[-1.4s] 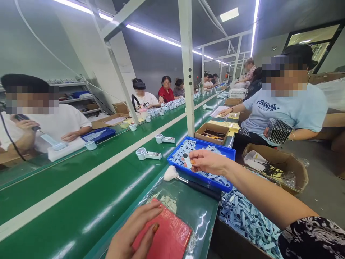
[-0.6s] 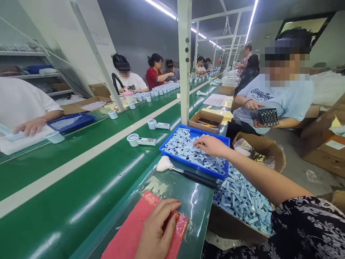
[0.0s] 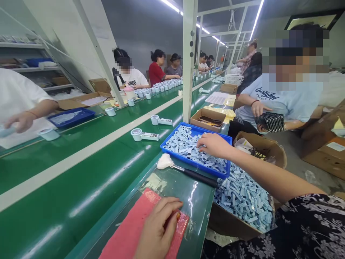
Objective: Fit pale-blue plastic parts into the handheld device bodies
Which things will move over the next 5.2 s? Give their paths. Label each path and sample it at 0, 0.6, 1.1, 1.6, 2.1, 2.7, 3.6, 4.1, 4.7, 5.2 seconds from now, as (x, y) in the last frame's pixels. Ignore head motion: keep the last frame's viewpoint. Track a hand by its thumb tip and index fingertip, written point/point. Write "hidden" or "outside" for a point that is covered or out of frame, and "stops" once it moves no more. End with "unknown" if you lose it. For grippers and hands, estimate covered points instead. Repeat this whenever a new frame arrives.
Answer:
right hand: (200, 150)/(198, 149) (199, 142)/(198, 143) (200, 147)/(199, 149) (186, 145)/(182, 141) (186, 138)/(188, 142) (191, 133)/(189, 131) (188, 126)/(189, 128) (190, 134)/(190, 132) (191, 135)/(190, 133) (188, 135)/(186, 129)

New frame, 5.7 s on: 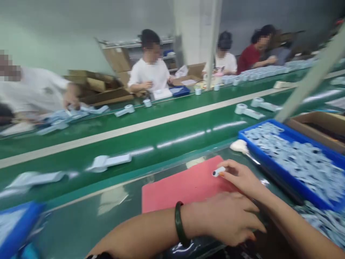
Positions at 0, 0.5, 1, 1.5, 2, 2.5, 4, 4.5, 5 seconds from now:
pale-blue handheld device body: (108, 163) (113, 162) (141, 174) (183, 193) (187, 198) (193, 204) (184, 131) stops
small pale-blue plastic part with black oval: (218, 172) (213, 181) (218, 172) (194, 189) (193, 197) (197, 201) (186, 132) stops
left hand: (250, 229)/(256, 224) (113, 157)/(113, 160) unknown
right hand: (220, 172)/(217, 169) (222, 183)/(219, 178) (222, 174)/(219, 172) (198, 190)/(196, 188) (197, 195)/(196, 192) (197, 205)/(190, 192) (275, 140)/(274, 140) (211, 188)/(216, 176) (222, 177)/(218, 174)

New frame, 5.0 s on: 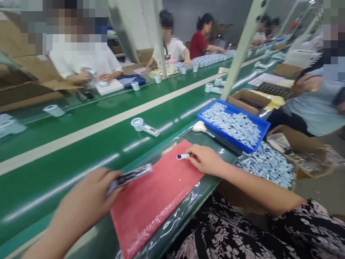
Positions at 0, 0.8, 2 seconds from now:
pale-blue handheld device body: (127, 177) (162, 176) (170, 183)
small pale-blue plastic part with black oval: (183, 156) (167, 173) (173, 181)
left hand: (125, 179)/(125, 174) (166, 175)/(168, 173) (170, 186)/(172, 182)
right hand: (189, 158)/(186, 156) (175, 172)/(176, 172) (174, 183)/(168, 177)

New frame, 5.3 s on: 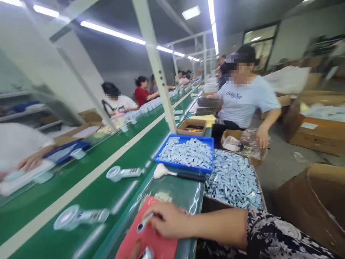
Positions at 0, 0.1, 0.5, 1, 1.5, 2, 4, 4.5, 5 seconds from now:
pale-blue handheld device body: hidden outside outside outside outside outside (85, 235) stops
small pale-blue plastic part with black oval: (144, 223) (149, 220) outside outside outside outside (91, 234) stops
right hand: (150, 222)/(144, 220) (157, 216)/(149, 219) (145, 253)/(141, 249) outside outside outside outside outside (166, 255)/(160, 252)

